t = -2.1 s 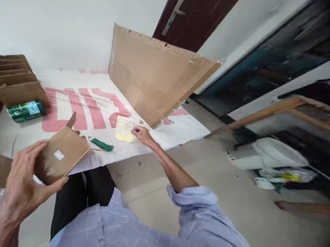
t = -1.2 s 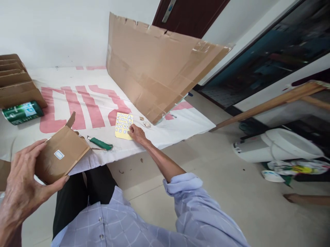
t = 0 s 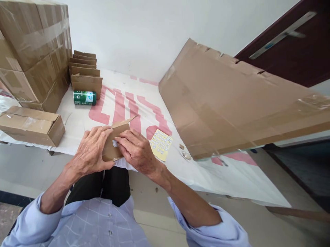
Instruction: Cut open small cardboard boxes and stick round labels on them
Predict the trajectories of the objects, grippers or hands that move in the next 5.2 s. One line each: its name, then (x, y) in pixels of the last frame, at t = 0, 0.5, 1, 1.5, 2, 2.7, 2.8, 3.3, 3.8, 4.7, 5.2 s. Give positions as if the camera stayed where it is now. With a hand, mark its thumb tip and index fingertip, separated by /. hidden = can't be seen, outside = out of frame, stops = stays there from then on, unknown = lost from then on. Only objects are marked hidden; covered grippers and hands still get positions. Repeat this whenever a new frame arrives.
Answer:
right hand: (119, 141)/(111, 142) (116, 141)/(112, 145) (117, 140)/(114, 146) (119, 140)/(116, 147) (119, 140)/(114, 145) (119, 140)/(113, 143) (118, 141)/(113, 143) (116, 138)/(116, 144) (117, 141)/(116, 146) (119, 143)/(117, 147) (120, 145)/(119, 151)

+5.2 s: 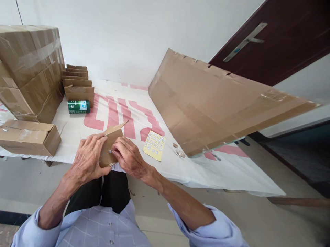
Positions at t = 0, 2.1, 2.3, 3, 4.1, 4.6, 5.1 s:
small cardboard box: (109, 148) (100, 137) (89, 138) (101, 159) (78, 106) (75, 96) (75, 96)
green utility knife: hidden (139, 151) (139, 151) (139, 151) (125, 142) (132, 146) (141, 154)
left hand: (106, 163)/(110, 140) (93, 154)/(92, 124) (81, 156)/(78, 125) (78, 179)/(75, 148) (86, 115)/(84, 121) (95, 107)/(91, 104) unknown
right hand: (113, 149)/(113, 155) (164, 149)/(160, 150) (163, 150)/(159, 151) unknown

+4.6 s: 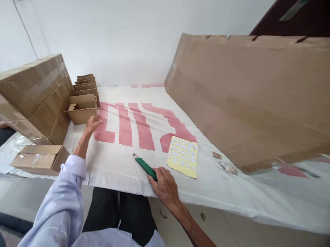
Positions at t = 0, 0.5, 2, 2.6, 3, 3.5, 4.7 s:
small cardboard box: (40, 159) hidden (108, 172) (110, 176) (110, 177) (113, 176) (105, 174)
green utility knife: (146, 167) (159, 175) (155, 166) (101, 184) (102, 181) (134, 174) (156, 180)
right hand: (150, 175)/(151, 172) (161, 179)/(163, 178) (159, 170)/(157, 169) (109, 180)/(110, 183) (105, 179)/(109, 183) (134, 174)/(140, 176) (124, 174)/(126, 165)

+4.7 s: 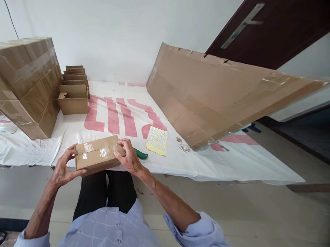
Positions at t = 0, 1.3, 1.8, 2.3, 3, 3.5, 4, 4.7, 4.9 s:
green utility knife: (140, 154) hidden (136, 145) (129, 139) (126, 138) (124, 140) (116, 158) (105, 154) (113, 151)
left hand: (85, 169)/(78, 156) (84, 171)/(77, 154) (83, 170)/(75, 151) (83, 170)/(75, 152) (84, 172)/(77, 154) (85, 171)/(84, 156) (91, 175)/(88, 156) (90, 175)/(88, 156) (89, 173)/(88, 157)
right hand: (115, 152)/(117, 145) (121, 145)/(117, 141) (134, 148)/(135, 149) (124, 148)/(124, 144) (121, 149)/(125, 145) (118, 147)/(122, 145) (115, 161)/(111, 159) (106, 156)/(112, 155) (114, 153)/(121, 152)

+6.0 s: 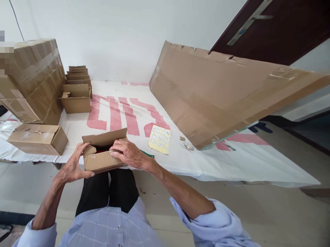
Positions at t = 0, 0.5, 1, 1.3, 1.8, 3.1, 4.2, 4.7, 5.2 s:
left hand: (93, 172)/(91, 143) (95, 167)/(92, 143) (95, 167)/(92, 143) (95, 167)/(95, 147) (96, 169)/(93, 146) (95, 170)/(96, 153) (95, 166)/(92, 145) (96, 169)/(93, 144) (99, 173)/(92, 141)
right hand: (110, 153)/(108, 153) (111, 147)/(109, 151) (114, 148)/(111, 151) (114, 147)/(113, 153) (105, 154)/(101, 151) (95, 150)/(93, 156) (120, 151)/(117, 151) (121, 172)/(121, 176) (122, 165)/(117, 162)

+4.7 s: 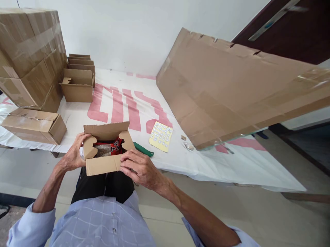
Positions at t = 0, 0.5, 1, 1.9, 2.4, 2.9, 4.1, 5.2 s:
small cardboard box: (107, 149) (111, 145) (117, 143) (112, 142) (112, 143) (112, 144) (116, 142) (107, 135)
small white label: hidden hidden (101, 148) (106, 144) (109, 144) (111, 147) (119, 137) hidden
left hand: (95, 162)/(92, 136) (97, 165)/(92, 133) (108, 171)/(100, 131) (109, 166)/(106, 130) (112, 166)/(108, 130) (112, 166)/(109, 131) (109, 165)/(106, 129) (97, 152)/(87, 123)
right hand: (120, 166)/(120, 170) (122, 159)/(116, 156) (143, 154)/(136, 152) (107, 143)/(109, 148) (111, 141)/(114, 146) (111, 141)/(111, 144) (123, 132)/(123, 139) (156, 135)/(156, 137)

